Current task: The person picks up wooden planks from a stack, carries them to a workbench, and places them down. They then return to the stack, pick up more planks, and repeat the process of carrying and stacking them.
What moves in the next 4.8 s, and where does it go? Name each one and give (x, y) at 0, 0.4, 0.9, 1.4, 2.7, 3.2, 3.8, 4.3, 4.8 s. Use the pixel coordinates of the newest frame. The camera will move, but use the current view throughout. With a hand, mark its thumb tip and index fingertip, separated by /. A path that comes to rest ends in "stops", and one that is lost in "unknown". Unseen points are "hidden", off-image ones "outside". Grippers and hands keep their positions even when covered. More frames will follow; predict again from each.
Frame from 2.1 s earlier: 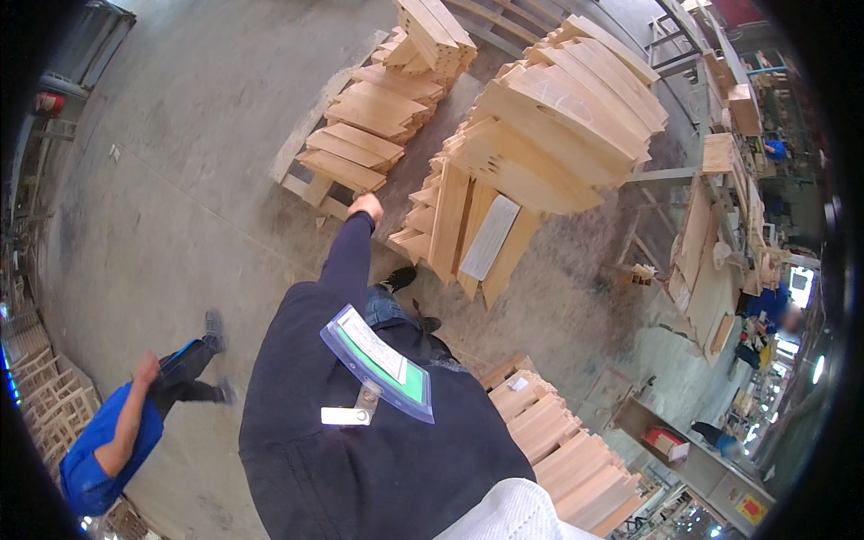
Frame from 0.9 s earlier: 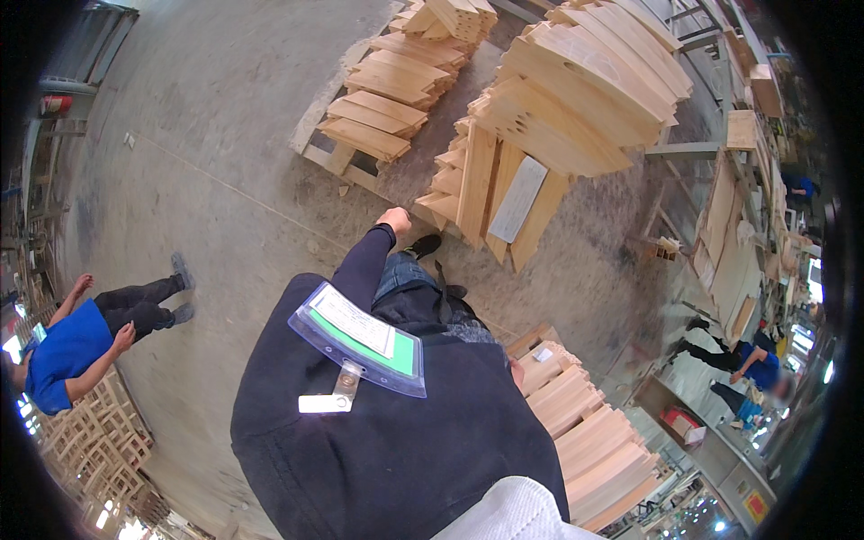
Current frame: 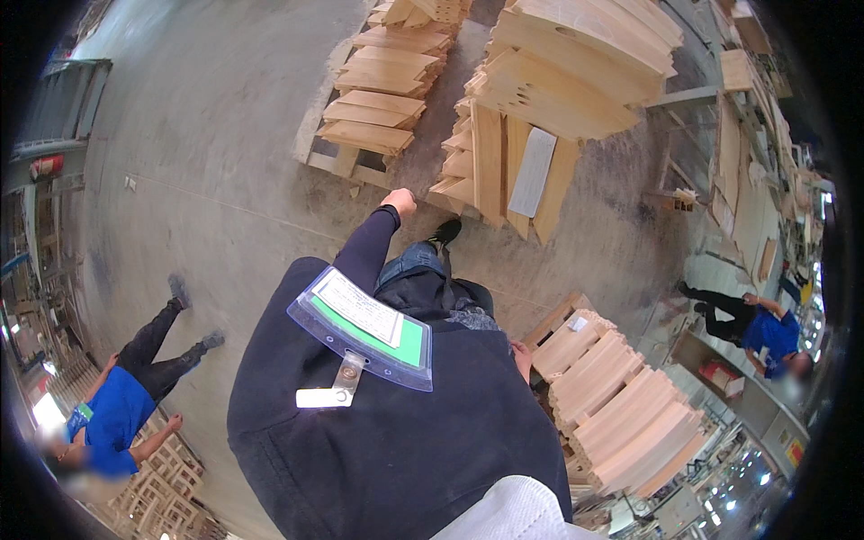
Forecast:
left hand: (409, 205)/(410, 204) (396, 215)/(399, 213) (328, 205)/(329, 201) (356, 79)/(354, 89) (357, 98)/(353, 87) (340, 89)/(340, 78) (326, 112)/(329, 97) (236, 162)/(238, 162) (205, 176)/(213, 174)
right hand: (510, 345)/(508, 342) (465, 365)/(465, 362) (359, 385)/(359, 381) (302, 352)/(300, 350) (249, 339)/(250, 338) (254, 339)/(252, 337) (250, 330)/(252, 327) (258, 311)/(260, 307) (230, 299)/(231, 298)

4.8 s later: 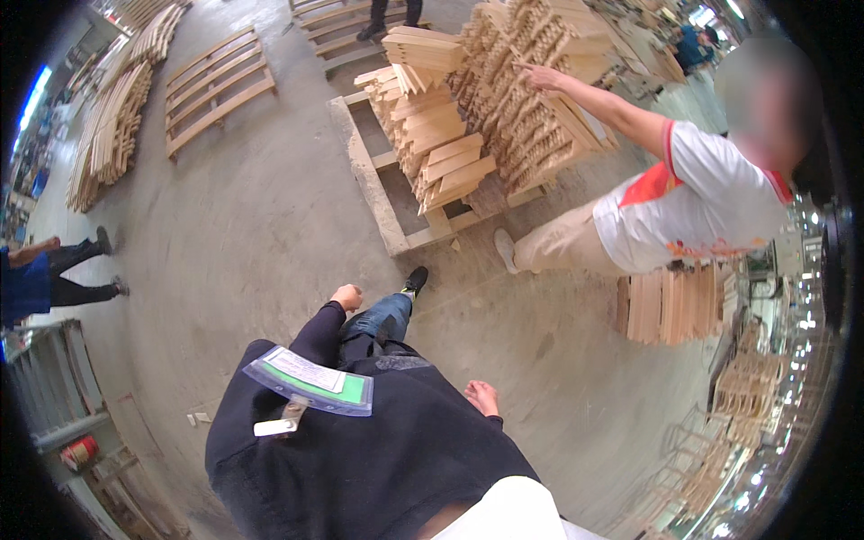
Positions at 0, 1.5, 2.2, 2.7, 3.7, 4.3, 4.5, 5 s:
left hand: (358, 299)/(359, 296) (327, 265)/(332, 262) (323, 274)/(327, 271) (331, 275)/(331, 276) (335, 280)/(337, 278) (333, 279)/(337, 278) (333, 280)/(339, 278) (351, 287)/(355, 286)
right hand: (475, 380)/(472, 381) (434, 363)/(429, 363) (428, 365)/(425, 367) (430, 367)/(425, 367) (430, 383)/(426, 379) (427, 380)/(423, 375) (427, 382)/(423, 377) (437, 392)/(432, 388)

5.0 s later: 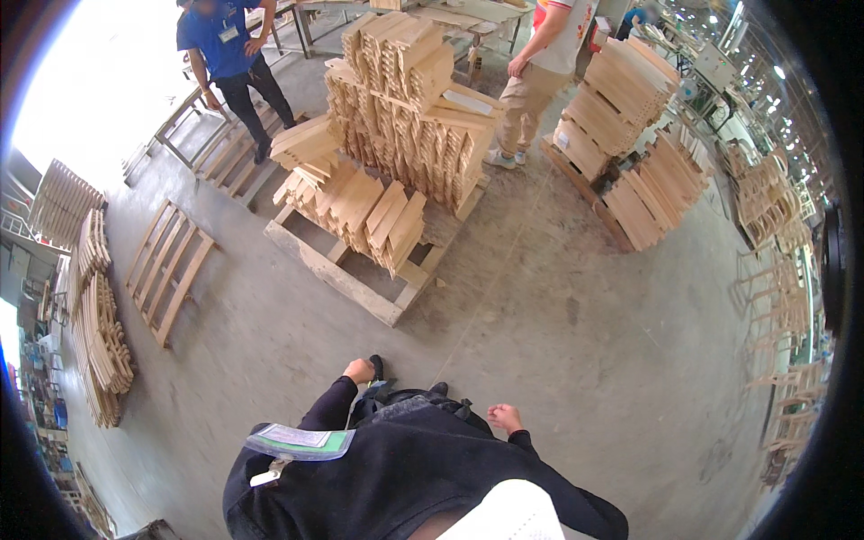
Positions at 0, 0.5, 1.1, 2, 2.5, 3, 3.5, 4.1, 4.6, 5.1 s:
left hand: (370, 372)/(373, 370) (405, 354)/(406, 351) (408, 306)/(406, 307) (485, 36)/(514, 48) (569, 42)/(580, 49) (604, 37)/(608, 40) (565, 23)/(568, 30) (428, 42)/(419, 27) (416, 52)/(409, 33) (478, 128)/(470, 112)
right hand: (496, 411)/(490, 411) (514, 412)/(513, 414) (525, 314)/(522, 316) (539, 288)/(536, 289) (561, 286)/(557, 288) (573, 266)/(570, 269) (569, 237)/(565, 239) (558, 190)/(556, 195) (562, 174)/(561, 179) (563, 178)/(560, 184)

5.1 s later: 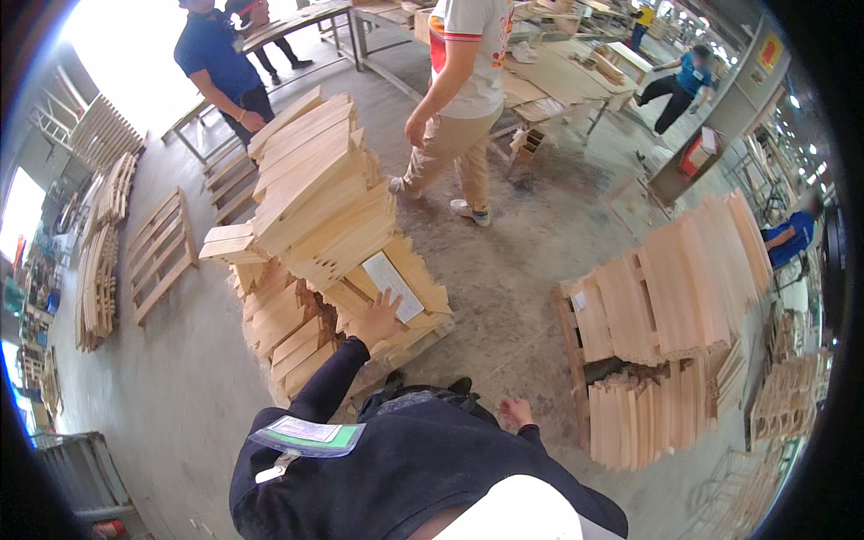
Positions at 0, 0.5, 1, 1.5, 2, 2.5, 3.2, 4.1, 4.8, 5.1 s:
left hand: (398, 324)/(401, 294) (397, 333)/(401, 308) (411, 319)/(401, 299) (411, 327)/(404, 323) (408, 320)/(386, 311) (455, 270)/(429, 256) (484, 242)/(477, 244) (485, 257)/(478, 259) (495, 242)/(488, 244) (502, 235)/(495, 236)
right hand: (508, 400)/(502, 403) (506, 403)/(501, 404) (546, 408)/(542, 410) (561, 377)/(556, 379) (581, 278)/(578, 279) (575, 248)/(573, 253) (589, 269)/(588, 272) (585, 251)/(582, 258) (592, 258)/(588, 266) (596, 252)/(592, 260)

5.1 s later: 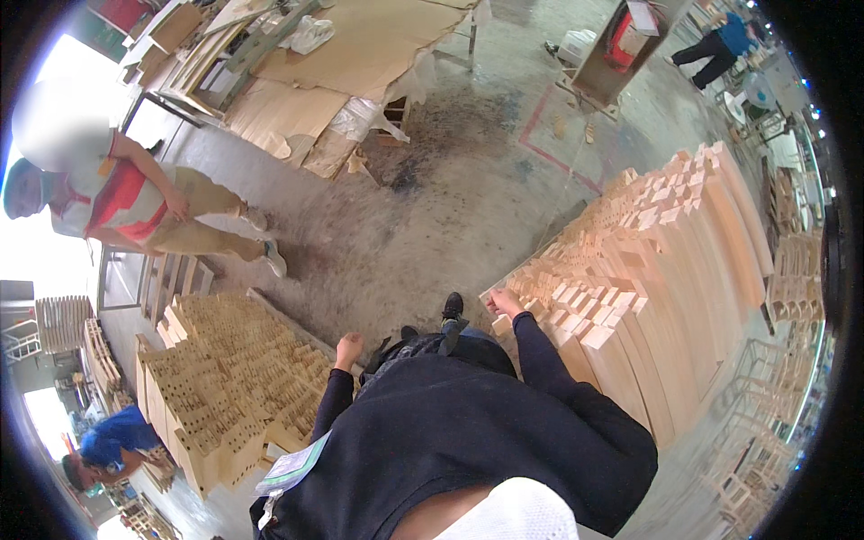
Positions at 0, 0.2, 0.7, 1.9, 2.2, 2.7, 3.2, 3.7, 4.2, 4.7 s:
left hand: (361, 338)/(358, 335) (364, 333)/(360, 330) (367, 314)/(364, 310) (387, 204)/(387, 205) (406, 186)/(406, 186) (445, 152)/(442, 153) (514, 131)/(511, 132) (505, 125)/(497, 123) (520, 137)/(519, 139) (560, 188)/(563, 198)
right hand: (490, 292)/(489, 304) (490, 294)/(488, 305) (482, 298)/(480, 307) (503, 271)/(496, 275) (508, 276)/(501, 278) (554, 224)/(546, 227) (510, 273)/(507, 279) (547, 236)/(534, 239) (566, 203)/(557, 206) (590, 438)/(592, 431)

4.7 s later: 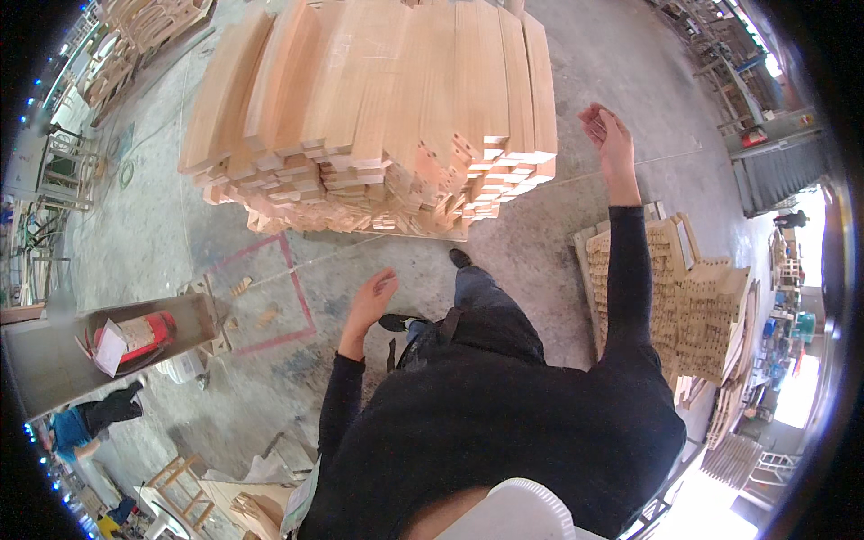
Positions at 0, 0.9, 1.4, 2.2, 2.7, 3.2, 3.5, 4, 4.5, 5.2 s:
bunch of curved wooden planks: (537, 94) (538, 117) (527, 118) (558, 117) (612, 98) (545, 131) (524, 145) (524, 145) (526, 133) (541, 144)
left hand: (396, 284)/(391, 272) (527, 174)/(495, 178) (526, 188)/(505, 194) (555, 187)/(532, 191) (613, 167)/(579, 146) (510, 207)/(520, 194) (500, 222)/(509, 205) (513, 222)/(513, 206) (552, 195)/(504, 183) (556, 192)/(533, 182)
right hand: (600, 113)/(584, 109) (527, 110)/(518, 111) (528, 101)/(505, 110) (558, 109)/(538, 111) (634, 102)/(586, 81) (578, 82)/(522, 82) (550, 86)/(497, 98) (543, 88)/(496, 99) (539, 89)/(513, 91) (550, 94)/(519, 101)

